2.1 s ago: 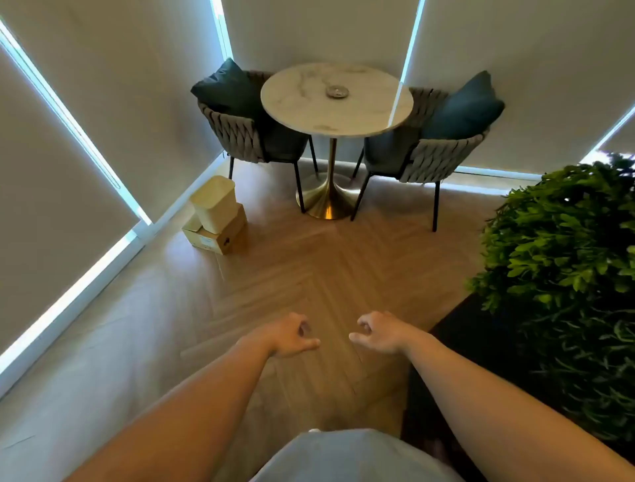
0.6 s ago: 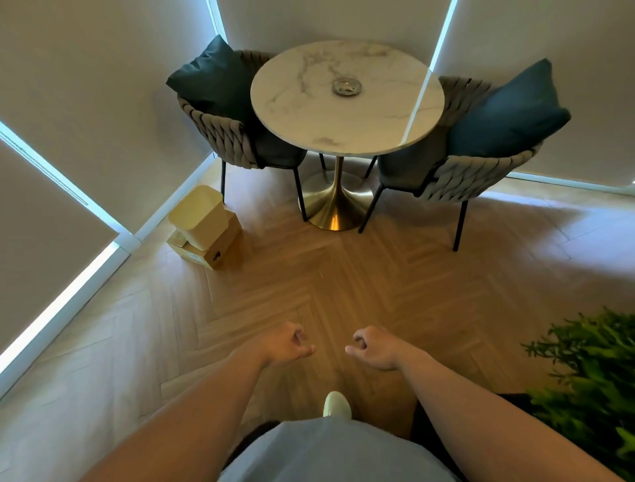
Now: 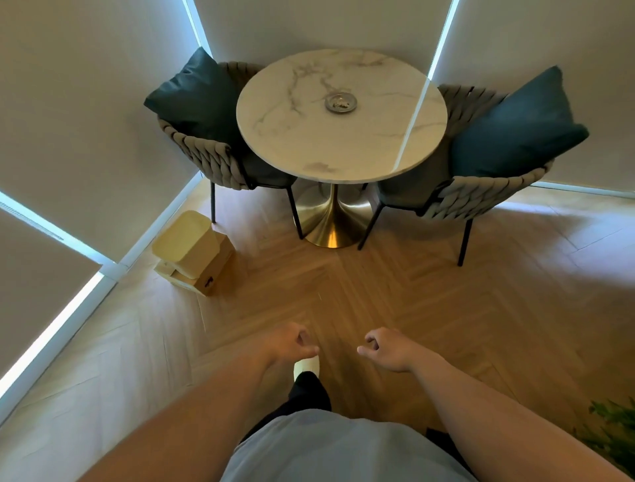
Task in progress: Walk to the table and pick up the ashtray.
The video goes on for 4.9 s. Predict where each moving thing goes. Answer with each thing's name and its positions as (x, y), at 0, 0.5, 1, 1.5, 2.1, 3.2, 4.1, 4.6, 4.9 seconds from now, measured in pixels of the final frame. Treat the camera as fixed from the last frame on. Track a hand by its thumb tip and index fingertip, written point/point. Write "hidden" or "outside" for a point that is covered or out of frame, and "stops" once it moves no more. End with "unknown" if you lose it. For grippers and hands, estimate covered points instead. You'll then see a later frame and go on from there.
left hand: (320, 349)/(311, 345) (301, 271)/(297, 269) (305, 239)/(301, 238) (333, 191)/(327, 194) (335, 158)/(328, 164) (326, 119)/(320, 123) (330, 111)/(322, 102) (333, 112)/(328, 99) (332, 112)/(327, 100)
right hand: (357, 347)/(366, 336) (335, 270)/(345, 268) (336, 237)/(344, 239) (357, 198)/(363, 202) (358, 164)/(365, 170) (348, 119)/(356, 125) (351, 108)/(354, 99) (347, 108)/(351, 94) (346, 108)/(349, 95)

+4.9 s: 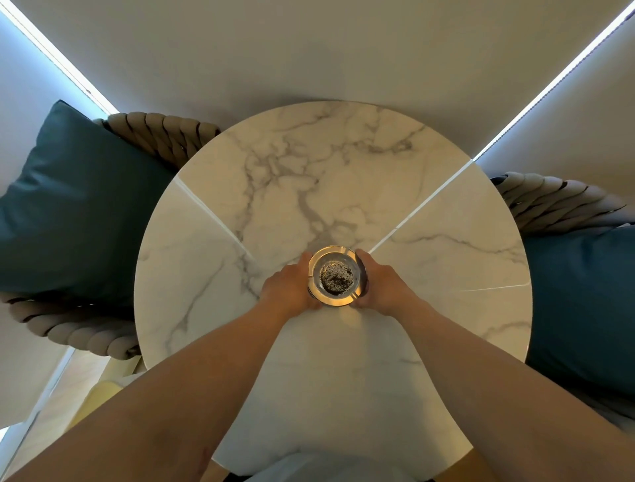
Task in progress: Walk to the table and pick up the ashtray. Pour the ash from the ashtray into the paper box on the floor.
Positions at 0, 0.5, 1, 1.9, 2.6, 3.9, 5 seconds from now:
round metal ashtray: (335, 276) (328, 296) (321, 349) (304, 429) outside outside outside
left hand: (321, 305)/(311, 262) (316, 330)/(304, 281) (304, 389)/(296, 330) (288, 478)/(281, 404) outside outside outside
right hand: (348, 305)/(353, 255) (341, 330)/(350, 269) (335, 388)/(343, 320) (322, 478)/(334, 395) outside outside outside/(32, 473)

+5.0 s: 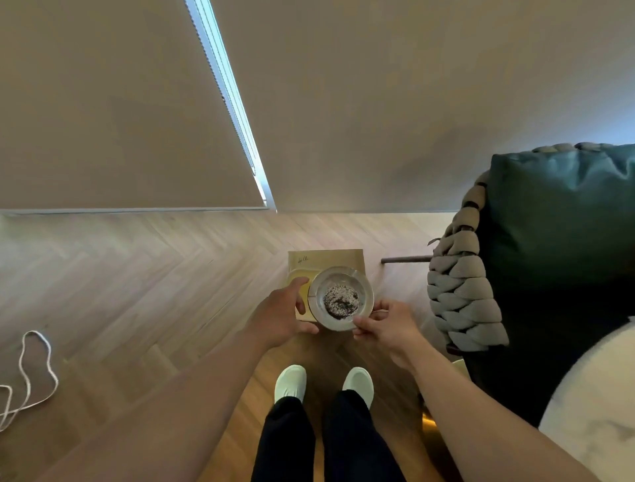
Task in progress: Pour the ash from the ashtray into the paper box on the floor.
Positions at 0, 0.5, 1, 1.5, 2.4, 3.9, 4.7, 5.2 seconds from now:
round metal ashtray: (340, 298) (337, 291) (332, 293) (335, 289) (331, 292) (331, 290) (345, 283) (331, 287)
left hand: (320, 330)/(310, 278) (310, 307)/(304, 270) (311, 319)/(303, 266) (305, 322)/(301, 268) (306, 321)/(301, 267) (304, 319)/(297, 263) (312, 312)/(301, 263) (320, 309)/(312, 272)
right hand: (355, 323)/(362, 313) (347, 307)/(352, 300) (341, 307)/(346, 301) (345, 302)/(349, 297) (349, 301)/(348, 299) (348, 300)/(348, 297) (352, 295)/(356, 292) (341, 299)/(347, 293)

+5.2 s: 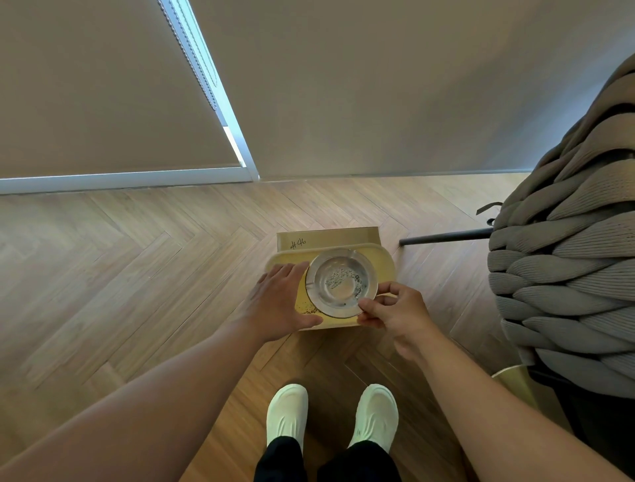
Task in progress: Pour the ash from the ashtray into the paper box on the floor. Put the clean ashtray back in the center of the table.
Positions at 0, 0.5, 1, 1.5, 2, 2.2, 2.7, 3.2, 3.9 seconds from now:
round metal ashtray: (341, 282) (334, 292) (333, 293) (337, 292) (351, 307) (363, 364) hidden hidden hidden
left hand: (325, 319)/(310, 259) (329, 326)/(311, 266) (328, 327)/(312, 266) (328, 337)/(308, 263) (327, 416)/(299, 247) outside/(289, 258) unknown
right hand: (359, 302)/(367, 291) (350, 315)/(366, 266) (345, 326)/(354, 265) (350, 329)/(360, 255) (381, 391)/(404, 240) outside/(457, 244) unknown

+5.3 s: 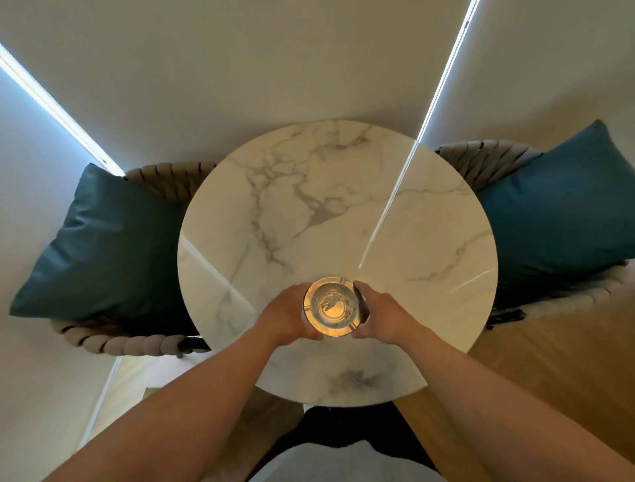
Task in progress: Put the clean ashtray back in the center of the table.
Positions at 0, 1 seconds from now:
round metal ashtray: (332, 307) (334, 240)
left hand: (324, 341)/(321, 293) (328, 263)/(316, 228)
right hand: (351, 338)/(354, 283) (348, 261)/(350, 226)

